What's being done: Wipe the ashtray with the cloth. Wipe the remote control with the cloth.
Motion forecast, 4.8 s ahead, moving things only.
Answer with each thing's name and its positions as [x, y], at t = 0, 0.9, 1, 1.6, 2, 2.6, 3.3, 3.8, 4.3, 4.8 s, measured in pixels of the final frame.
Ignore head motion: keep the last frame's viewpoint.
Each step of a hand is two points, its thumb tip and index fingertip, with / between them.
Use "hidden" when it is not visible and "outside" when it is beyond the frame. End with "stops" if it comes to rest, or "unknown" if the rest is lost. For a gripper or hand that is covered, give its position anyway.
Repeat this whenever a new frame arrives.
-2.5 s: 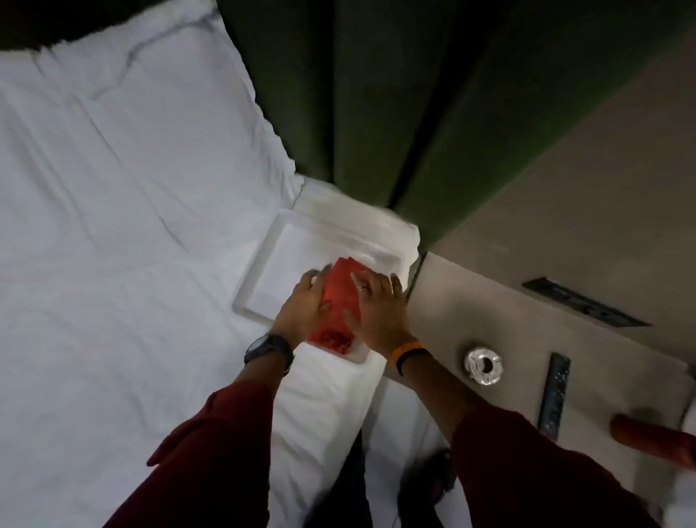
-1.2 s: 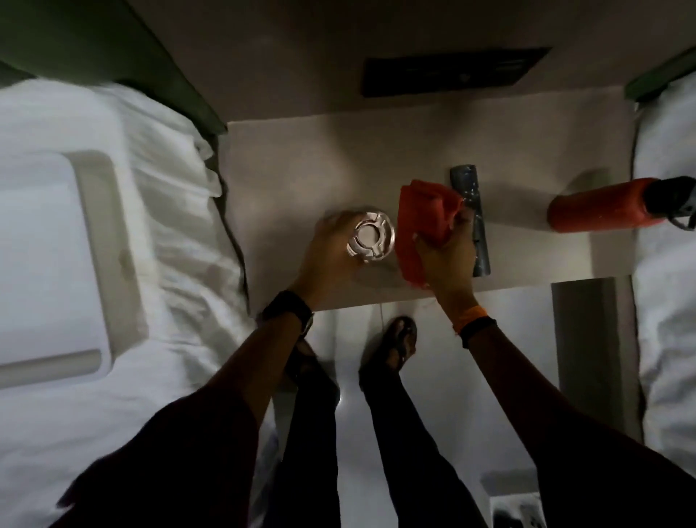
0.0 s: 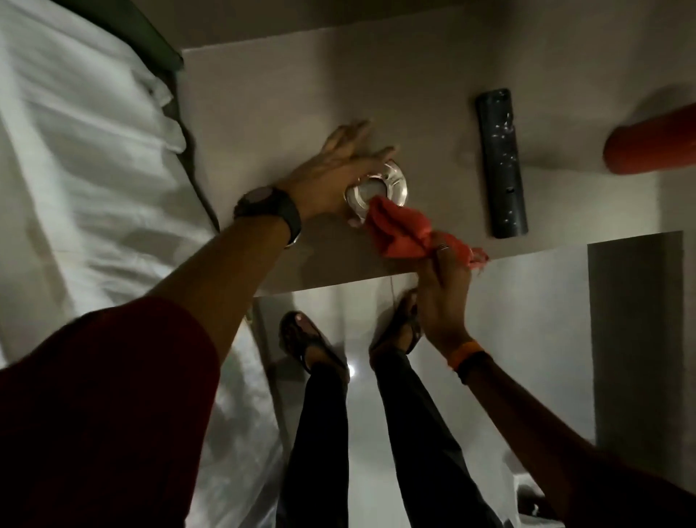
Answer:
red fringed cloth: [408, 232] [410, 191] [411, 180] [419, 174] [422, 165] [420, 191] [586, 217] [527, 187] [509, 195] [505, 169]
black remote control: [501, 163] [501, 163] [501, 163] [501, 163] [501, 163] [501, 163] [501, 163] [521, 116] [500, 118] [515, 91]
left hand: [359, 209]/[383, 142] [372, 215]/[354, 156] [373, 215]/[357, 157] [379, 219]/[363, 148] [388, 186]/[376, 144] [382, 214]/[369, 144] [470, 191]/[446, 141] [508, 136]/[505, 139] [479, 170]/[515, 177] [494, 160]/[524, 165]
right hand: [426, 244]/[413, 233] [378, 215]/[380, 177] [376, 202]/[378, 166] [417, 200]/[423, 174] [381, 169]/[391, 131] [395, 216]/[395, 183] [620, 193]/[615, 179] [543, 171]/[525, 169] [515, 190]/[512, 164] [520, 156]/[505, 156]

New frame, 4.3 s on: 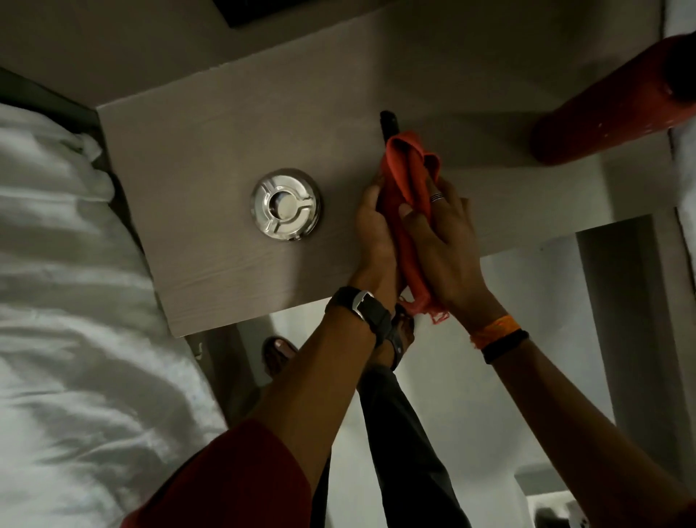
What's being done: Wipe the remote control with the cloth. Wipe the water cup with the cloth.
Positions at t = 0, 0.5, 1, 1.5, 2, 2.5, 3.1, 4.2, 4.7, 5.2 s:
red fringed cloth: [410, 207] [404, 180] [411, 126] [436, 175] [420, 152] [386, 146] [419, 208] [456, 209] [567, 247] outside
black remote control: [389, 128] [389, 100] [412, 235] [381, 180] [383, 176] [348, 189] [327, 152] [380, 180] [407, 193] [407, 193]
red water bottle with black lid: [620, 103] [620, 103] [620, 103] [620, 103] [620, 103] [620, 103] [620, 103] [620, 103] [620, 103] [500, 40]
left hand: [381, 183]/[421, 185] [387, 173]/[424, 173] [397, 203]/[426, 209] [370, 182]/[385, 178] [367, 192]/[385, 186] [336, 201]/[340, 193] [316, 167]/[322, 148] [368, 201]/[369, 185] [601, 127]/[597, 69] [619, 5]/outside
right hand: [408, 202]/[414, 173] [408, 166]/[407, 165] [421, 117]/[422, 94] [452, 163]/[432, 167] [438, 153]/[438, 124] [377, 168]/[373, 129] [439, 197]/[421, 188] [482, 191]/[478, 169] [611, 242]/[610, 223] [677, 53]/outside

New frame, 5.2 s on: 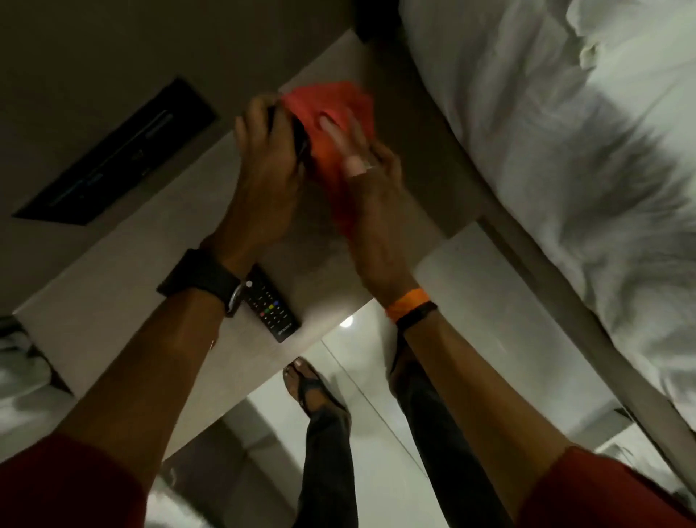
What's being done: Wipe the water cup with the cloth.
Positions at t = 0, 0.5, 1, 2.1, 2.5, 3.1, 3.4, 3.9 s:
red fringed cloth: [335, 136] [306, 117] [326, 142] [346, 158] [399, 175] [375, 252] [389, 271] [374, 267]
red water bottle with black lid: [301, 139] [290, 139] [311, 171] [325, 185] [344, 175] [333, 150] [349, 162] [335, 147]
left hand: [304, 146]/[297, 119] [300, 146]/[284, 120] [326, 178]/[314, 158] [312, 191]/[338, 172] [304, 172]/[339, 155] [306, 147]/[344, 123] [328, 158]/[367, 137] [298, 244]/[274, 208]
right hand: [339, 175]/[350, 138] [317, 140]/[318, 118] [341, 151]/[329, 145] [361, 154]/[345, 140] [412, 152]/[397, 137] [371, 284]/[350, 278] [398, 270]/[373, 275] [392, 213]/[346, 221]

